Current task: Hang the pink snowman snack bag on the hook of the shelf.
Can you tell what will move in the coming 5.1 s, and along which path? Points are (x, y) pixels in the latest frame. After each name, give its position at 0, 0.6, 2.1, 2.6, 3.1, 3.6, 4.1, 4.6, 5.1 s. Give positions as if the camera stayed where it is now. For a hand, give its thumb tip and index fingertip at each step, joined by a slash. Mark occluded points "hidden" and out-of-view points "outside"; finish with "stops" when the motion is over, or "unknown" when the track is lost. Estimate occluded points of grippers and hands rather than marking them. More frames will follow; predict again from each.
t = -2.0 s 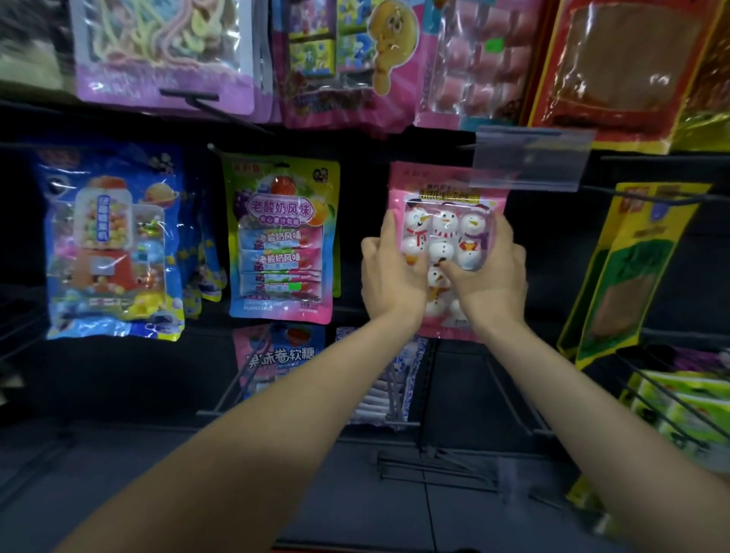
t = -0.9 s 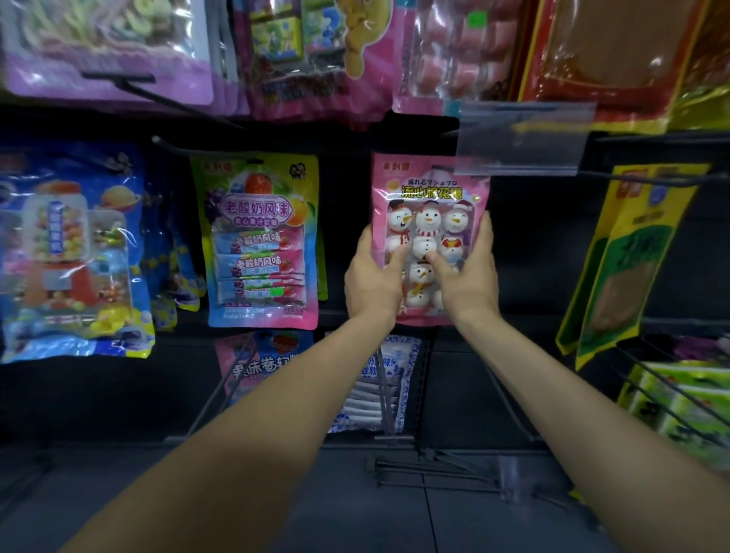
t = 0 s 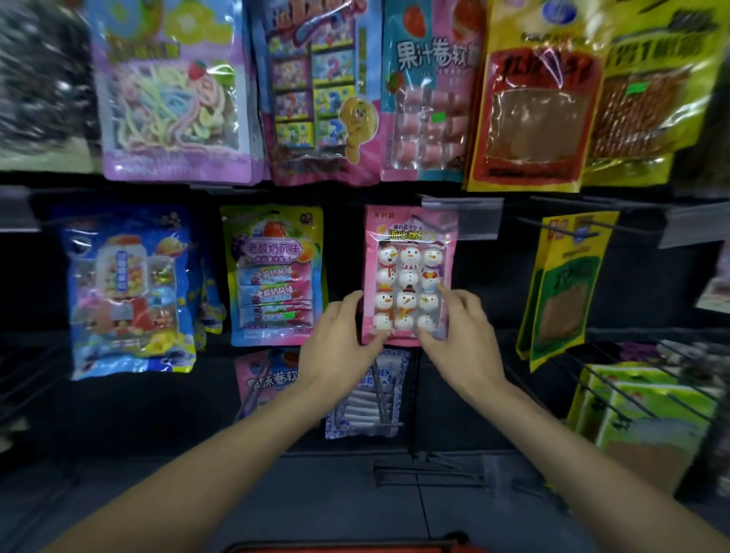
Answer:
pink snowman marshmallow bag: (408, 276) (386, 376) stops
pink snowman marshmallow bag: hidden outside outside outside outside outside outside (445, 486) (482, 398)
left hand: (387, 330)/(359, 285) outside/(274, 539) outside outside outside outside outside/(354, 551) (401, 484)/(395, 456) (428, 383)/(422, 375)
right hand: (418, 328)/(438, 286) outside/(329, 518) outside outside outside outside outside/(414, 532) (461, 476)/(477, 449) (485, 363)/(486, 360)

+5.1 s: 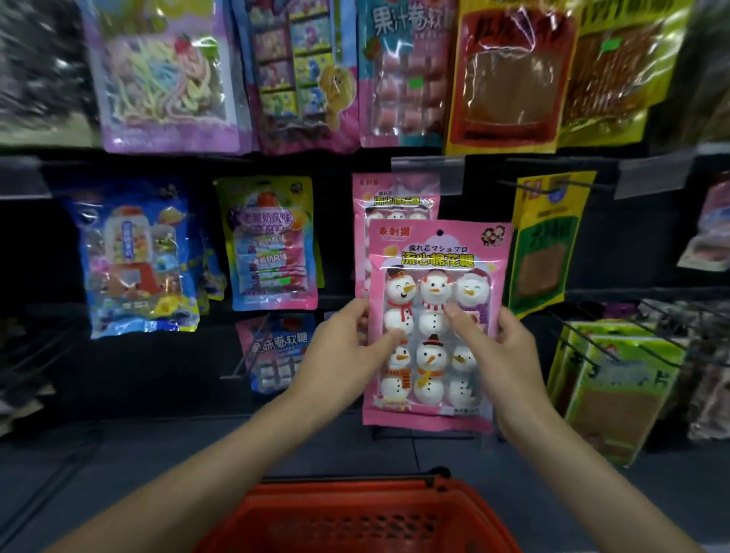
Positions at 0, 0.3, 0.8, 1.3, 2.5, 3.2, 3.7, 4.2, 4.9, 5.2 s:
pink snowman marshmallow bag: (433, 325) (449, 316) (446, 313) (444, 318) (430, 280) (424, 285) (425, 282) (420, 275) (410, 258) (404, 249)
clear plastic price tag holder: (428, 176) (428, 176) (439, 169) (430, 157) (427, 147) (426, 148) (428, 170) stops
left hand: (400, 326)/(395, 320) (380, 252)/(384, 211) (387, 200)/(406, 151) (398, 161)/(395, 148) (398, 160)/(393, 157) (396, 159)/(393, 157) (382, 206)/(402, 182) (398, 273)/(367, 229) (397, 274)/(354, 223) (390, 263)/(354, 214)
right hand: (449, 306)/(453, 306) (469, 296)/(472, 298) (465, 291)/(468, 299) (460, 297)/(476, 300) (452, 250)/(468, 252) (445, 251)/(460, 261) (444, 253)/(460, 259) (445, 256)/(451, 263) (410, 274)/(437, 230) (404, 259)/(428, 214)

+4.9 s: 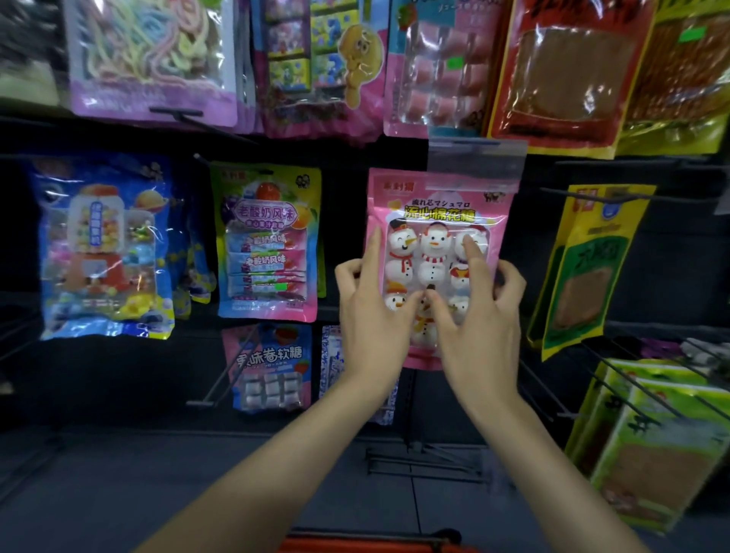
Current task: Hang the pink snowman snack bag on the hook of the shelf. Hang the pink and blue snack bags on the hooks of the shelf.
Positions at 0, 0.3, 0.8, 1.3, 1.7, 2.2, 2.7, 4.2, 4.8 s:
pink snowman marshmallow bag: (433, 271) (425, 260) (416, 252) (415, 250) (416, 251) (416, 250) (417, 254) (412, 305) (412, 305)
left hand: (418, 289)/(370, 223) (407, 275)/(369, 213) (397, 271)/(368, 208) (412, 255)/(392, 193) (414, 253)/(399, 193) (404, 261)/(362, 208) (397, 280)/(368, 248) outside outside
right hand: (434, 291)/(473, 239) (425, 271)/(459, 220) (423, 265)/(444, 213) (417, 259)/(448, 196) (415, 258)/(446, 195) (415, 279)/(436, 219) (435, 294)/(435, 241) outside outside

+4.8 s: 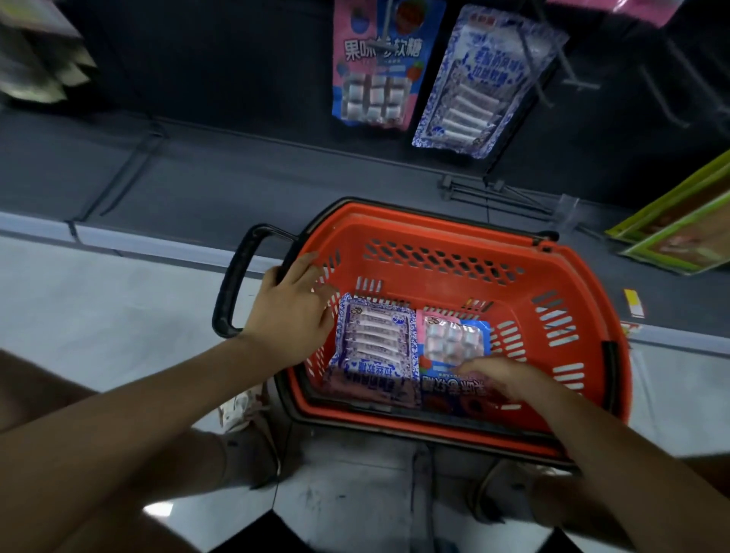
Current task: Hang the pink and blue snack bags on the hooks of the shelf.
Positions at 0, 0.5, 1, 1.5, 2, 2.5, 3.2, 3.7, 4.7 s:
pink and blue fruit candy bag: (454, 363) (464, 353) (492, 330) (464, 290) (447, 233) (429, 218) (385, 177) (384, 166) (383, 146)
left hand: (325, 312)/(325, 293) (333, 308)/(340, 282) (437, 302)/(445, 241) (446, 280)/(424, 288) (407, 233)/(412, 232) (386, 215)/(386, 220) (339, 101)/(333, 131) (334, 91)/(329, 118) (379, 154)/(339, 123)
right hand: (452, 376)/(465, 374) (484, 367)/(483, 357) (519, 306)/(509, 299) (469, 268)/(477, 249) (478, 240)/(489, 217) (460, 229)/(455, 214) (417, 179)/(418, 171) (415, 167)/(416, 162) (403, 136)/(418, 138)

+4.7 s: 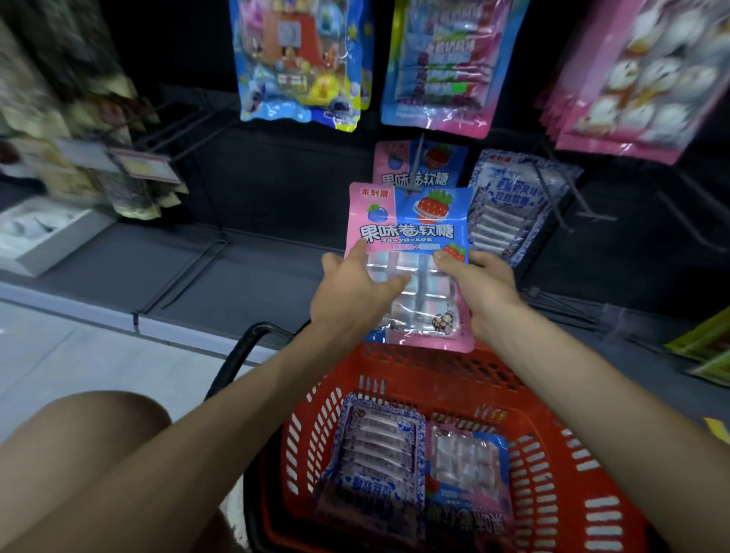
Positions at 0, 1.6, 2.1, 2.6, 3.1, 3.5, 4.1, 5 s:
pink and blue fruit candy bag: (411, 265) hidden (416, 190) (416, 187) (416, 190) stops

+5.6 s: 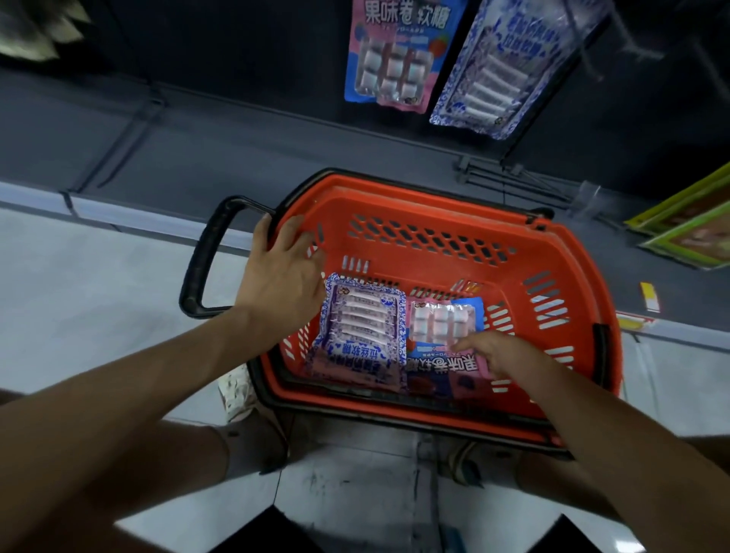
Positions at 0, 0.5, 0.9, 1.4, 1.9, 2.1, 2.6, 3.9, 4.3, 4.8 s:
pink and blue fruit candy bag: (447, 345) (455, 336) (484, 314) (489, 263) (503, 229) (485, 214) (471, 205) (415, 138) (413, 130) (410, 108)
left hand: (319, 278)/(316, 251) (324, 280)/(328, 243) (401, 278)/(409, 223) (479, 284)/(477, 211) (469, 230)/(453, 232) (452, 210)/(441, 217) (434, 184)/(424, 200) (359, 137)/(356, 135) (369, 148)/(362, 122) (395, 109)/(351, 71)
right hand: (444, 359)/(461, 350) (450, 329)/(468, 317) (474, 298)/(476, 270) (483, 262)/(482, 251) (544, 203)/(563, 198) (540, 203)/(559, 197) (477, 223)/(473, 211) (434, 144)/(437, 140) (431, 129)/(432, 140) (429, 134)/(469, 101)

